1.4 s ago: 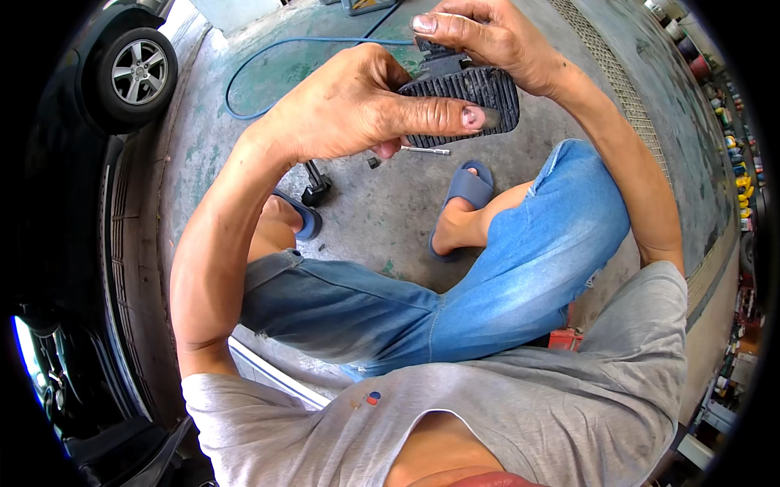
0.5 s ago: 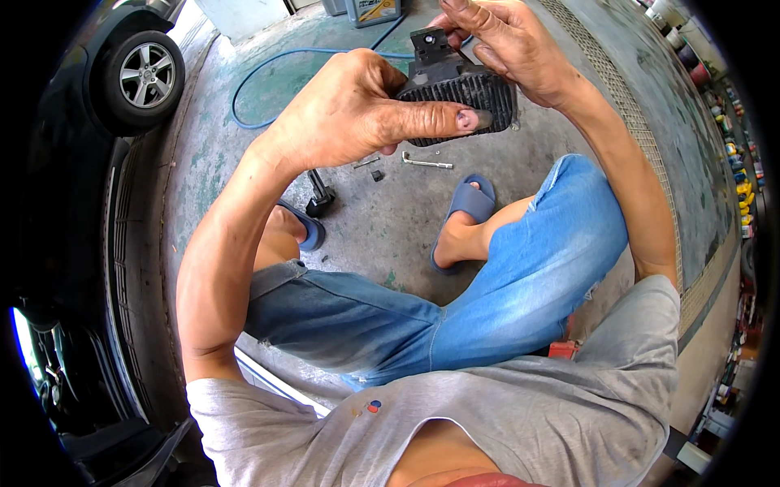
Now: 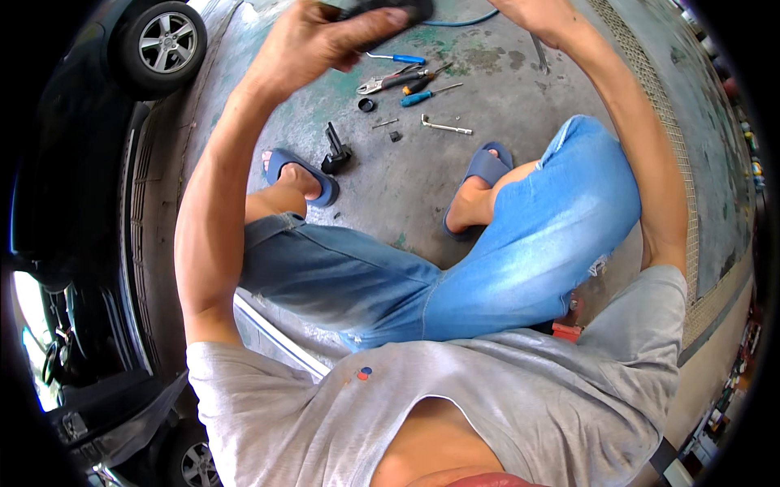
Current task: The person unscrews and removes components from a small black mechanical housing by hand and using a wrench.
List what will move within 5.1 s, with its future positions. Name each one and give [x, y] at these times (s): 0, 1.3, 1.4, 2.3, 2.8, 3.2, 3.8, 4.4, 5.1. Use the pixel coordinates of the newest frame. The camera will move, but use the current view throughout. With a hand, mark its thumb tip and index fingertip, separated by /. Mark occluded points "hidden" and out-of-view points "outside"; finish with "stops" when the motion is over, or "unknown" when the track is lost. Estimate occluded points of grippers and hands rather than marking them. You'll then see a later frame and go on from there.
black clamp block with ribbed pad and bolt: [388, 10] [271, 118] [269, 124] [269, 134] [351, 116] [375, 143] [368, 150] stops
black two-pronged housing: [335, 151] [335, 151] [335, 151] [347, 134] [419, 95] [410, 103] [376, 110] [346, 111] [357, 114]
thin metal wrench: [539, 51] [464, 123] [465, 123] [470, 118] stops
left hand: [405, 22]/[369, 49] [288, 134]/[284, 156] [287, 143]/[283, 164] [293, 154]/[296, 171] [368, 151]/[345, 163] [378, 187]/[362, 178] [379, 190]/[365, 182] [347, 137]/[353, 99] [358, 147]/[349, 98]
right hand: outside [470, 125]/[475, 121] [456, 118]/[459, 111] [357, 128]/[360, 129] [448, 106]/[431, 94] [431, 121]/[422, 109] [405, 124]/[391, 116] [379, 149]/[364, 145] [387, 146]/[379, 140]

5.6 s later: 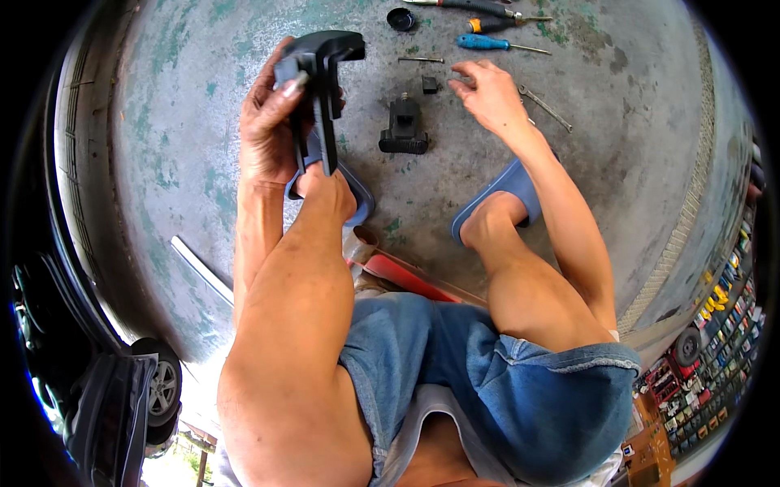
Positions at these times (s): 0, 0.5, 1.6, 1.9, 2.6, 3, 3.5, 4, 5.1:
black two-pronged housing: [317, 80] [373, 107] [485, 84] [493, 87] [471, 124] [471, 147] [467, 155] [455, 148] [463, 134]
small black square insert: [429, 84] [433, 87] [518, 105] hidden hidden hidden hidden hidden hidden
left hand: [299, 90]/[296, 48] [386, 147]/[351, 59] [491, 141]/[498, 16] [509, 151]/[509, 24] [481, 162]/[486, 76] [469, 163]/[486, 98] [469, 156]/[482, 107] [470, 130]/[478, 99] [487, 106]/[492, 91]
right hand: [451, 83]/[455, 67] [426, 91]/[436, 76] [519, 97]/[522, 89] [528, 107]/[531, 91] [507, 134]/[511, 110] [502, 151]/[509, 122] [498, 157]/[499, 109] [484, 161]/[491, 98] [487, 137]/[500, 82]

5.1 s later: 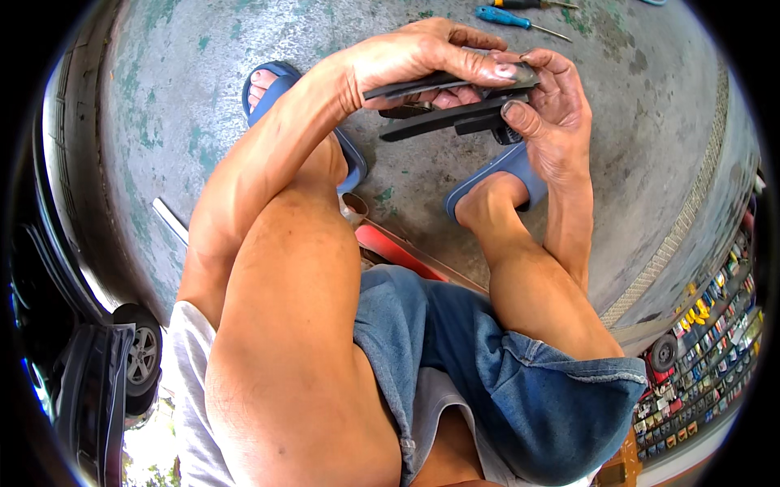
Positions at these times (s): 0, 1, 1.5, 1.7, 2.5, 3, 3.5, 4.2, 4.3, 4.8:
black clamp block with ribbed pad and bolt: [402, 111] [414, 83] [403, 86] [398, 82] [392, 97] [412, 75] [443, 87] [449, 93] [449, 92] [450, 86]
black two-pronged housing: [480, 105] [542, 89] [547, 98] [545, 100] [531, 104] [526, 105] [559, 109] [574, 114] [577, 113] [591, 110]
left hand: [513, 78]/[514, 65] [434, 115]/[386, 67] [408, 98]/[393, 68] [405, 91]/[388, 71] [356, 94]/[381, 47] [395, 97]/[399, 59] [426, 121]/[438, 63] [429, 122]/[444, 64] [428, 121]/[443, 63] [428, 119]/[444, 55]
right hand: [508, 111]/[527, 56] [578, 104]/[584, 80] [569, 106]/[583, 86] [566, 110]/[581, 87] [553, 112]/[571, 91] [543, 116]/[572, 94] [569, 132]/[618, 103] [580, 136]/[635, 110] [584, 138]/[639, 111] [605, 143]/[665, 116]

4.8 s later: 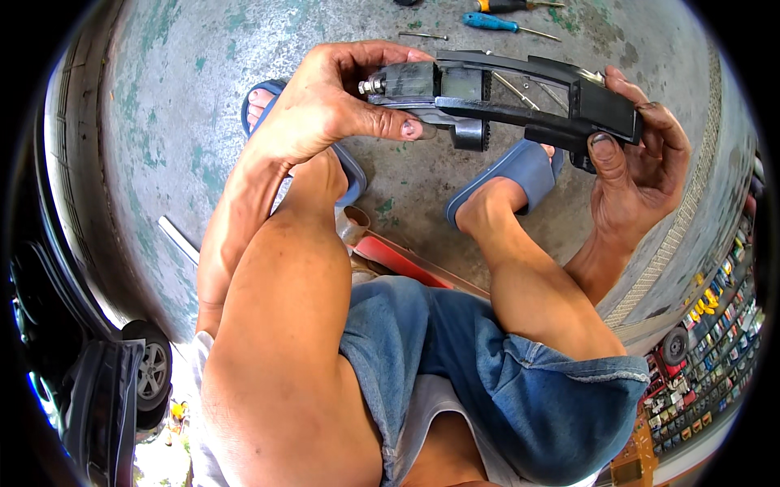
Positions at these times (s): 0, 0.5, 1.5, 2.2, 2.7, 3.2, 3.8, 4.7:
black clamp block with ribbed pad and bolt: [436, 97] [445, 101] [451, 99] [436, 83] [432, 84] [434, 91] [455, 99] [477, 80]
black two-pronged housing: [578, 110] [564, 111] [553, 113] [537, 92] [537, 92] [548, 101] [543, 111] [542, 110]
left hand: [417, 132]/[429, 66] [425, 135]/[431, 76] [423, 136]/[441, 80] [388, 95]/[413, 65] [384, 104]/[400, 59] [394, 115]/[404, 64] [409, 144]/[427, 71] [461, 138]/[458, 68]
right hand: [594, 142]/[653, 108] [580, 131]/[631, 97] [571, 122]/[608, 87] [561, 92]/[589, 62] [560, 96]/[590, 63] [567, 112]/[604, 78] [558, 128]/[606, 85] [570, 116]/[586, 80]

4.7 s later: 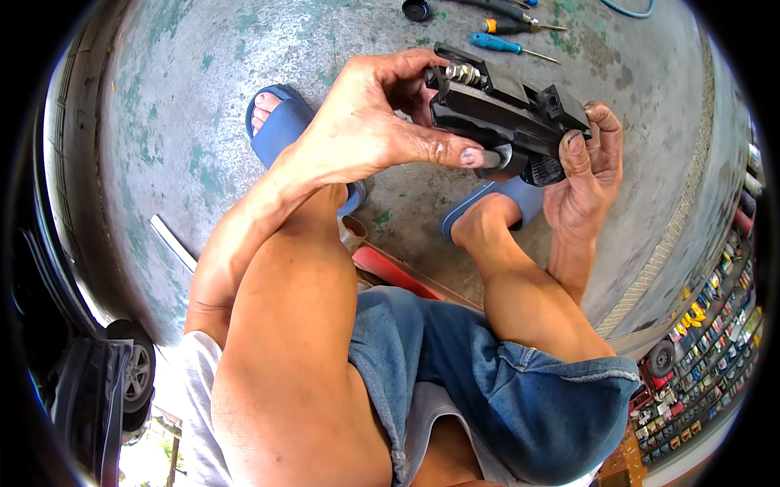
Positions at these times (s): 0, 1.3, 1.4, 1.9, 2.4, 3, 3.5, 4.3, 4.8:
black clamp block with ribbed pad and bolt: [490, 102] [476, 105] [479, 106] [490, 101] [485, 96] [470, 88] [428, 89] [420, 89] [439, 97]
black two-pronged housing: [544, 131] [541, 136] [540, 138] [545, 134] [543, 128] [534, 119] [515, 109] [508, 117] [513, 106]
left hand: [471, 156]/[471, 89] [454, 161]/[461, 97] [456, 161]/[462, 97] [473, 162]/[472, 90] [470, 156]/[466, 79] [461, 128]/[458, 75] [413, 96]/[414, 75] [408, 100]/[417, 80] [430, 97]/[427, 91]
right hand: [570, 139]/[585, 105] [561, 154]/[598, 115] [560, 155]/[596, 116] [575, 145]/[586, 107] [583, 124]/[582, 91] [588, 128]/[576, 91] [560, 111]/[549, 77] [560, 117]/[529, 64] [575, 96]/[532, 57]

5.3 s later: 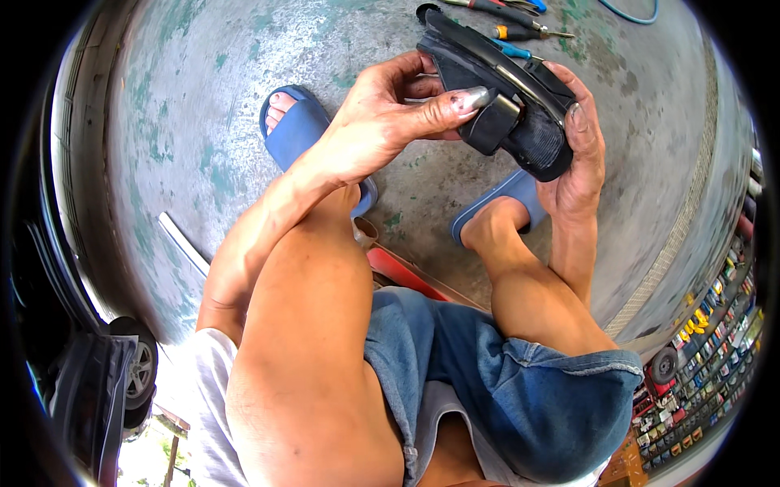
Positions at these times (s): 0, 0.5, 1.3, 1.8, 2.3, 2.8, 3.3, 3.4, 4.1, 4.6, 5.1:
black clamp block with ribbed pad and bolt: [475, 97] [482, 96] [469, 81] [463, 84] [449, 88] [444, 95] [428, 93] [418, 96] [428, 94] [463, 110] [475, 107]
black two-pronged housing: [536, 117] [544, 119] [545, 123] [556, 134] [568, 150] [583, 168] [593, 183] [588, 183] [574, 172] [547, 161] [545, 151]
left hand: [472, 103]/[464, 88] [479, 99]/[470, 78] [467, 90]/[457, 71] [463, 111]/[454, 59] [455, 125]/[448, 56] [443, 133]/[437, 52] [425, 127]/[442, 49] [419, 121]/[438, 45] [425, 114]/[433, 68] [459, 150]/[466, 88] [463, 153]/[466, 109]
right hand: [581, 106]/[547, 62] [577, 114]/[554, 60] [577, 141]/[558, 72] [578, 169]/[576, 86] [576, 197]/[597, 107] [588, 215]/[617, 117] [604, 236]/[626, 134] [598, 235]/[621, 133] [568, 219]/[604, 118] [531, 202]/[573, 112] [531, 192]/[569, 101]

